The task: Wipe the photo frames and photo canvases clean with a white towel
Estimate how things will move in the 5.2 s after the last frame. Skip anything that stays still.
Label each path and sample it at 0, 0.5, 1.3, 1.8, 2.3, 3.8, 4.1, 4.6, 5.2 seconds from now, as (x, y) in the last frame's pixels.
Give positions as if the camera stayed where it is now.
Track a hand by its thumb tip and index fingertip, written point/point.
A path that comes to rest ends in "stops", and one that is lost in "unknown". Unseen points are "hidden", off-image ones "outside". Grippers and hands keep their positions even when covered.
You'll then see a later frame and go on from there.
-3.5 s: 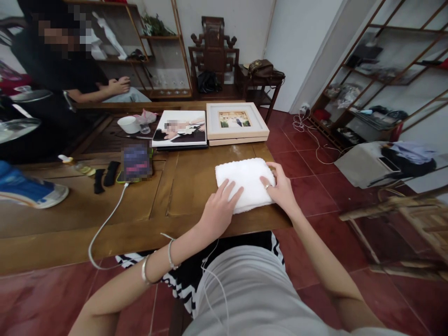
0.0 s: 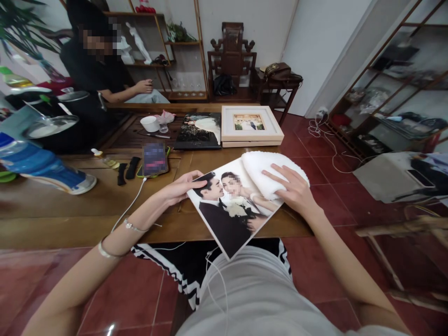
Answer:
white folded towel: (274, 174) (266, 173) (264, 152) (264, 164) (256, 160) (262, 177) (260, 162) (259, 189) (261, 174)
white wedding couple photo canvas: (236, 198) (238, 181) (236, 180) stops
left hand: (210, 183)/(204, 182) (209, 172)/(203, 159) (218, 189)/(216, 174) (214, 188)/(214, 175) (213, 188)/(214, 175) (209, 184)/(209, 170) (209, 180)/(211, 167) stops
right hand: (268, 191)/(275, 199) (259, 186)/(252, 188) (275, 167)/(265, 168) (266, 179)/(255, 178) (256, 174)/(245, 173) (270, 197)/(258, 198) (261, 177)/(252, 176) (267, 215)/(252, 218) (260, 195)/(248, 193)

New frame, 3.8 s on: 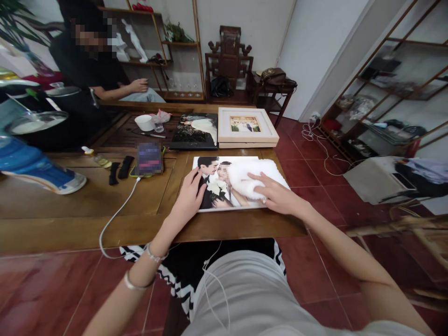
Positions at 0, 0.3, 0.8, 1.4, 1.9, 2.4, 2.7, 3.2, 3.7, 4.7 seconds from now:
white folded towel: (258, 178) (256, 163) (255, 190) (257, 175) (254, 160) (254, 195) (255, 168) (252, 187) (255, 163) (251, 179)
right hand: (265, 197)/(254, 199) (257, 178)/(248, 177) (262, 216)/(248, 219) (256, 196)/(243, 194) (253, 175)/(244, 171) (259, 220)/(248, 223) (256, 186)/(248, 184) (257, 211)/(245, 213) (254, 178)/(245, 175) (251, 201)/(240, 201)

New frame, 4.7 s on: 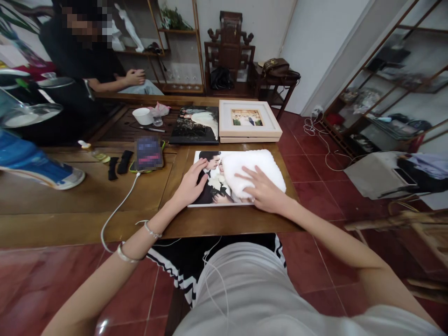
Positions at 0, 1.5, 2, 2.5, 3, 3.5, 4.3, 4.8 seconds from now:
white folded towel: (253, 174) (252, 156) (258, 189) (245, 154) (244, 193) (236, 157) (240, 156) (239, 189)
right hand: (252, 196)/(242, 196) (249, 171)/(240, 169) (254, 214)/(243, 213) (239, 169)/(231, 165) (239, 220)/(228, 219) (228, 172)/(218, 169) (231, 170)/(223, 166) (233, 216)/(220, 213)

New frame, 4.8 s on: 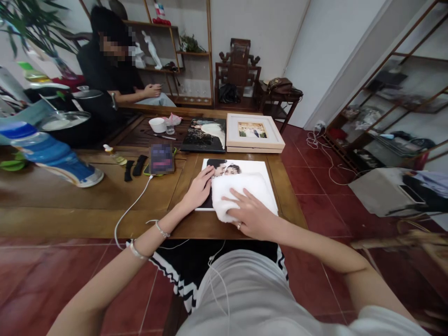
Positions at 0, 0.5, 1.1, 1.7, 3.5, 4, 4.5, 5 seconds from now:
white folded towel: (243, 196) (248, 172) (239, 198) (242, 180) (222, 158) (271, 173) (263, 179) (264, 179)
right hand: (237, 222)/(224, 218) (240, 189)/(232, 185) (233, 223)/(221, 219) (230, 199)/(222, 195) (207, 163)/(209, 168) (262, 185)/(259, 186) (259, 192)/(258, 195) (255, 190)/(254, 193)

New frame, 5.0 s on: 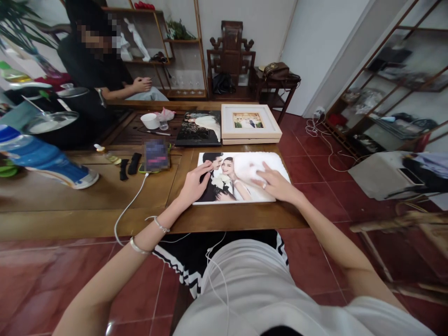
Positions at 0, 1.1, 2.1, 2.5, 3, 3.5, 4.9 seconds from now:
white folded towel: (261, 170) (262, 199) (262, 201) (257, 157) (263, 181) (256, 165) (243, 178)
right hand: (252, 182)/(252, 184) (270, 227)/(254, 230) (269, 230)/(249, 232) (260, 174)/(246, 171) (269, 204)/(250, 204) (261, 183)/(246, 180) (243, 200)/(226, 197)

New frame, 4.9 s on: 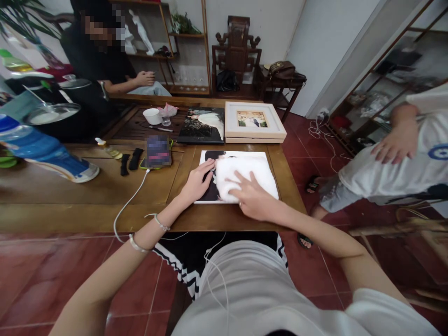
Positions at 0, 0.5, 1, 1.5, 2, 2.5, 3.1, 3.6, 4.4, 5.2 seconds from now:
white folded towel: (246, 178) (248, 160) (244, 190) (261, 155) (234, 187) (255, 159) (232, 149) (271, 179) (264, 155) (261, 154)
left hand: (213, 172)/(219, 165) (214, 172)/(219, 165) (214, 172)/(219, 164) (215, 171)/(219, 165) (207, 166)/(213, 155) (217, 173)/(220, 166) stops
right hand: (245, 200)/(227, 196) (244, 175)/(232, 170) (243, 214)/(225, 212) (259, 169)/(247, 163) (233, 212)/(217, 213) (254, 172)/(243, 170) (233, 160)/(227, 160) (276, 199)/(266, 200) (267, 167)/(267, 166) (263, 165)/(261, 165)

